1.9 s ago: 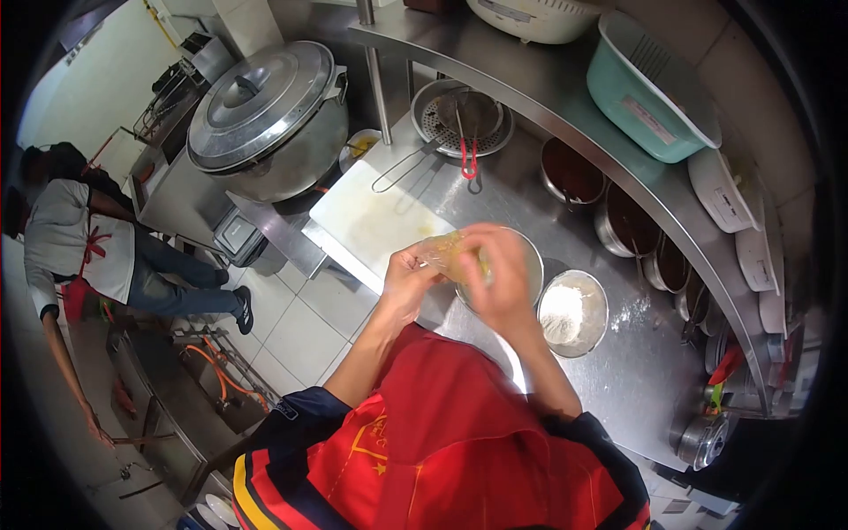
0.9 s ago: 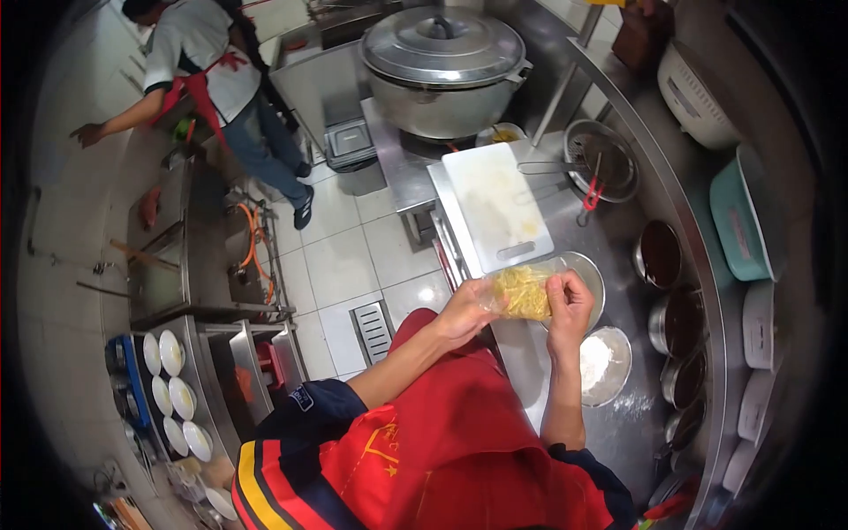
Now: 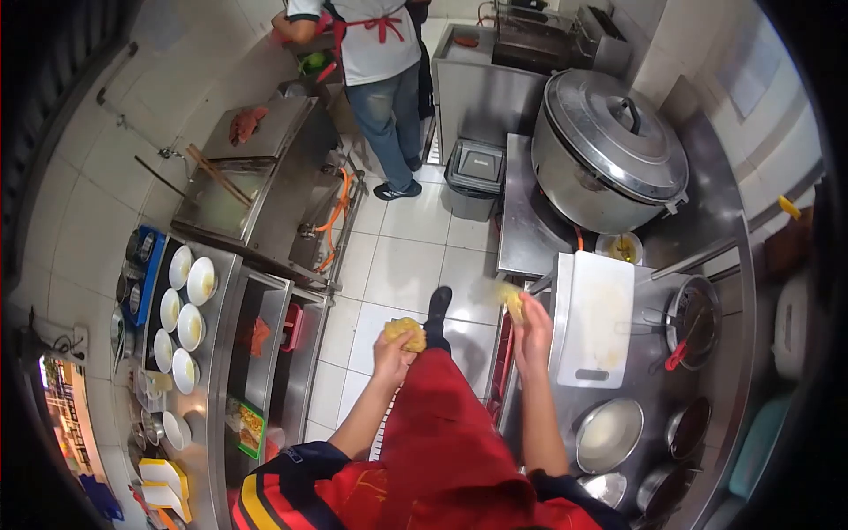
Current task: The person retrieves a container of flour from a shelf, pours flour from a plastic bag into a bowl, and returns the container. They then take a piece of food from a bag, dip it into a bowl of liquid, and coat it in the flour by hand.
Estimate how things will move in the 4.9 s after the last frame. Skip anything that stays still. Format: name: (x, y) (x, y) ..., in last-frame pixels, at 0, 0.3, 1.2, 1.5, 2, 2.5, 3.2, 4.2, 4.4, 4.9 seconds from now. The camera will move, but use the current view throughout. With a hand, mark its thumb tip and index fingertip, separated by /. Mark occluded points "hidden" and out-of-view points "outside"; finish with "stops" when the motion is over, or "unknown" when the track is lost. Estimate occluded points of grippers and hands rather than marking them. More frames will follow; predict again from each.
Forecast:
yellow marinated piece of meat: (404, 334) (390, 261) (433, 168) (523, 185) (606, 414) (616, 481) (636, 451) (613, 457) (615, 454) (620, 443)
small clear plastic bag: (509, 298) (486, 198) hidden hidden hidden hidden hidden hidden hidden hidden
left hand: (412, 332)/(408, 322) (394, 257)/(390, 255) (432, 164)/(433, 171) (519, 177)/(523, 181) (615, 408)/(615, 408) (619, 476)/(628, 469) (638, 447)/(651, 438) (628, 450)/(625, 450) (634, 453)/(625, 453) (626, 436)/(624, 433)
right hand: (526, 302)/(523, 295) (493, 198)/(497, 195) (468, 155)/(461, 162) (530, 192)/(527, 194) (617, 425)/(609, 419) (610, 490)/(626, 487) (615, 475)/(637, 465) (633, 461)/(625, 461) (632, 456)/(627, 455) (628, 445)/(628, 444)

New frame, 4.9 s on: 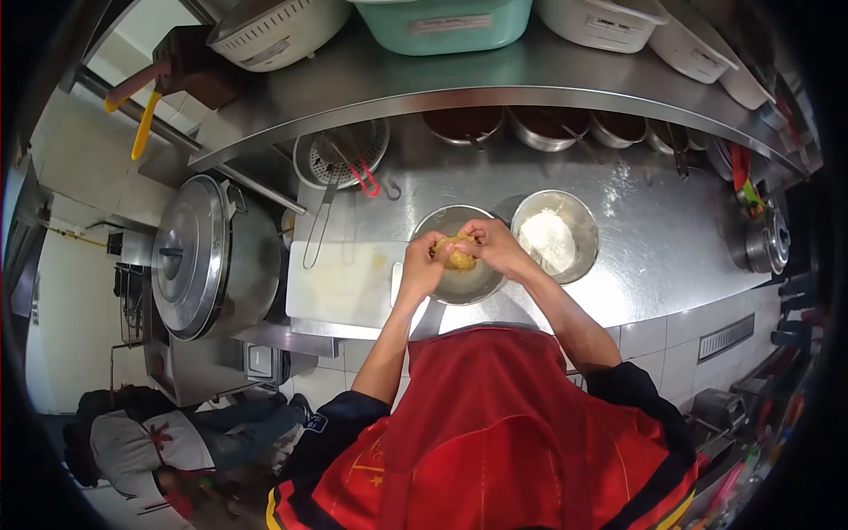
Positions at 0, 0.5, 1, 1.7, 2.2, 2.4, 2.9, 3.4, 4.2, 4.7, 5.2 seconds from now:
yellow marinated piece of meat: (458, 253) (459, 257) (458, 260) (460, 248) (465, 241) (457, 243) (448, 251) (556, 241) (539, 259) (551, 253) (544, 255)
left hand: (451, 245)/(448, 246) (462, 257)/(456, 253) (452, 261)/(448, 255) (450, 245)/(448, 233) (460, 242)/(458, 237) (455, 240)/(451, 237) (447, 245)/(443, 246) (549, 234)/(547, 225) (521, 244)/(521, 232) (505, 248)/(496, 246) (517, 254)/(503, 250)
right hand: (458, 245)/(458, 242) (460, 239)/(466, 247) (462, 253)/(464, 252) (470, 239)/(467, 232) (473, 238)/(476, 233) (469, 236)/(470, 236) (459, 237)/(462, 241) (573, 232)/(570, 234) (528, 238)/(532, 220) (556, 234)/(545, 225) (556, 263)/(538, 236)

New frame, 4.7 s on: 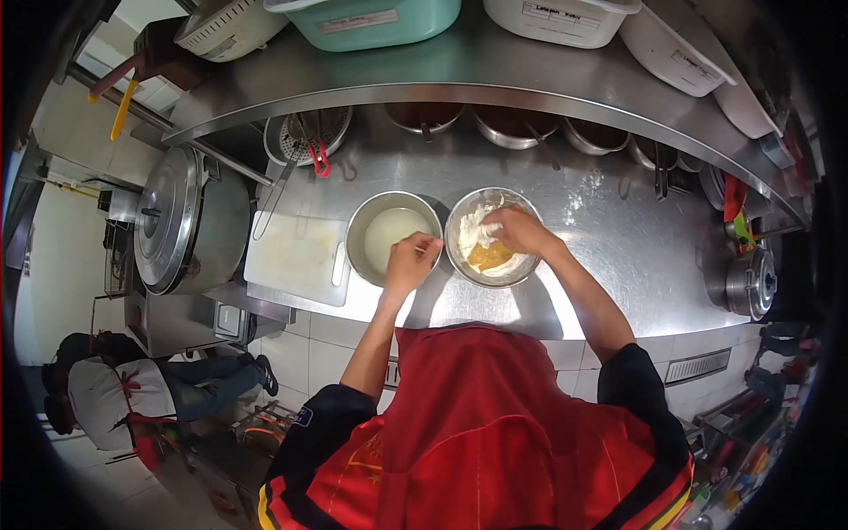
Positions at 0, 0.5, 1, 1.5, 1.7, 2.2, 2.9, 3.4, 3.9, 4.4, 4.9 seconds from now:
steel bowl of flour: (494, 237) (494, 237) (494, 237) (493, 240) (494, 252) (502, 270) (505, 277) (509, 280) (500, 274) stops
left hand: (435, 242)/(429, 239) (447, 251)/(437, 244) (474, 284)/(460, 278) (478, 274)/(462, 258) (476, 284)/(460, 260) (476, 296)/(461, 262) (478, 303)/(465, 268) (480, 302)/(468, 264) (473, 300)/(460, 264) (468, 295)/(460, 262) (468, 293)/(464, 262)
right hand: (497, 235)/(488, 224) (496, 265)/(481, 235) (494, 241)/(491, 217) (483, 260)/(483, 225) (487, 285)/(467, 256) (488, 278)/(477, 259) (494, 282)/(486, 271) (489, 300)/(493, 271) (478, 295)/(485, 261) (481, 280)/(478, 270) (496, 277)/(493, 247)

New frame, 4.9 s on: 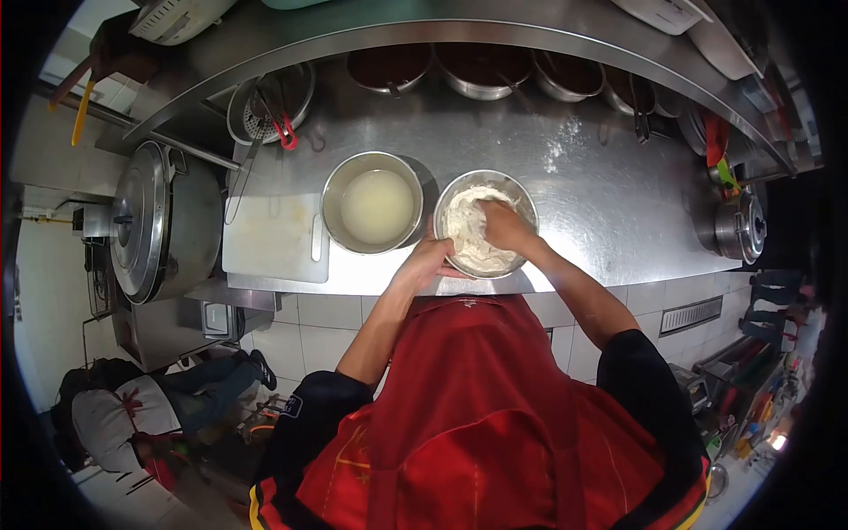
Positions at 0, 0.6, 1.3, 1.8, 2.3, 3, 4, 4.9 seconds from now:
left hand: (455, 250)/(446, 218) (456, 247)/(442, 214) (460, 247)/(437, 217) (454, 242)/(455, 227) (455, 245)/(456, 232) (452, 245)/(449, 224) (453, 248)/(453, 234) (448, 244)/(455, 241)
right hand: (482, 230)/(475, 200) (477, 240)/(466, 228) (468, 228)/(466, 216) (453, 249)/(458, 215) (472, 235)/(466, 218) (484, 232)/(476, 201) (472, 249)/(468, 217) (459, 247)/(459, 216)

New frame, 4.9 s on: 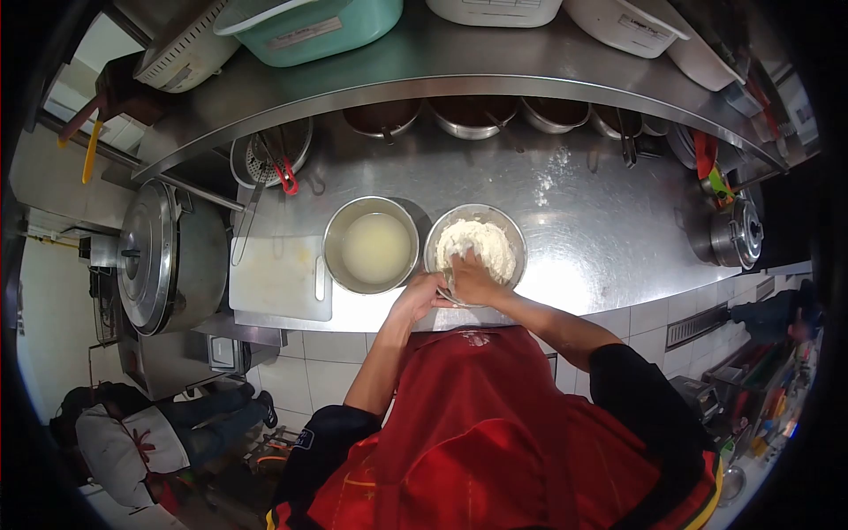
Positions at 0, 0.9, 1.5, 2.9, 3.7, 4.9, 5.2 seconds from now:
steel bowl of flour: (474, 254) (477, 258) (478, 260) (481, 262) (474, 258) (457, 241) (466, 245)
left hand: (444, 282)/(451, 279) (451, 288)/(441, 269) (451, 288)/(439, 264) (450, 286)/(444, 265) (442, 283)/(440, 263) (438, 261)/(440, 261) (481, 264)/(482, 262)
right hand: (456, 284)/(454, 254) (471, 260)/(466, 249) (491, 260)/(480, 243) (477, 283)/(463, 276) (479, 286)/(462, 276) (465, 255)/(467, 244) (464, 248)/(468, 232)

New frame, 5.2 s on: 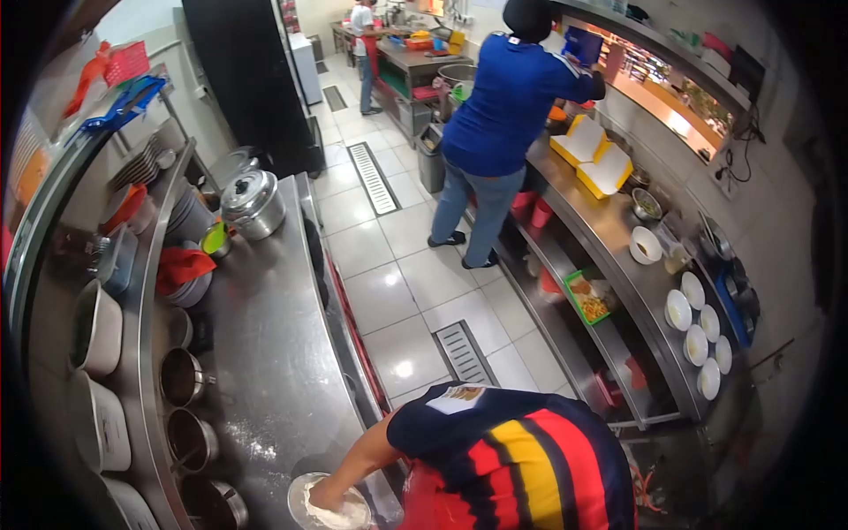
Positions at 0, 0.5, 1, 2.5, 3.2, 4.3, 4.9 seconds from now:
yellow marinated piece of meat: hidden hidden hidden (336, 499) (322, 512) (315, 527) outside
left hand: (337, 496)/(340, 490) (332, 484)/(335, 479) (332, 484)/(333, 478) outside (322, 525)/(313, 522) outside outside
right hand: (331, 508)/(318, 506) (354, 510)/(340, 505) (345, 516)/(330, 508) (338, 509)/(331, 502) (325, 505)/(316, 509) (314, 516)/(306, 521) outside

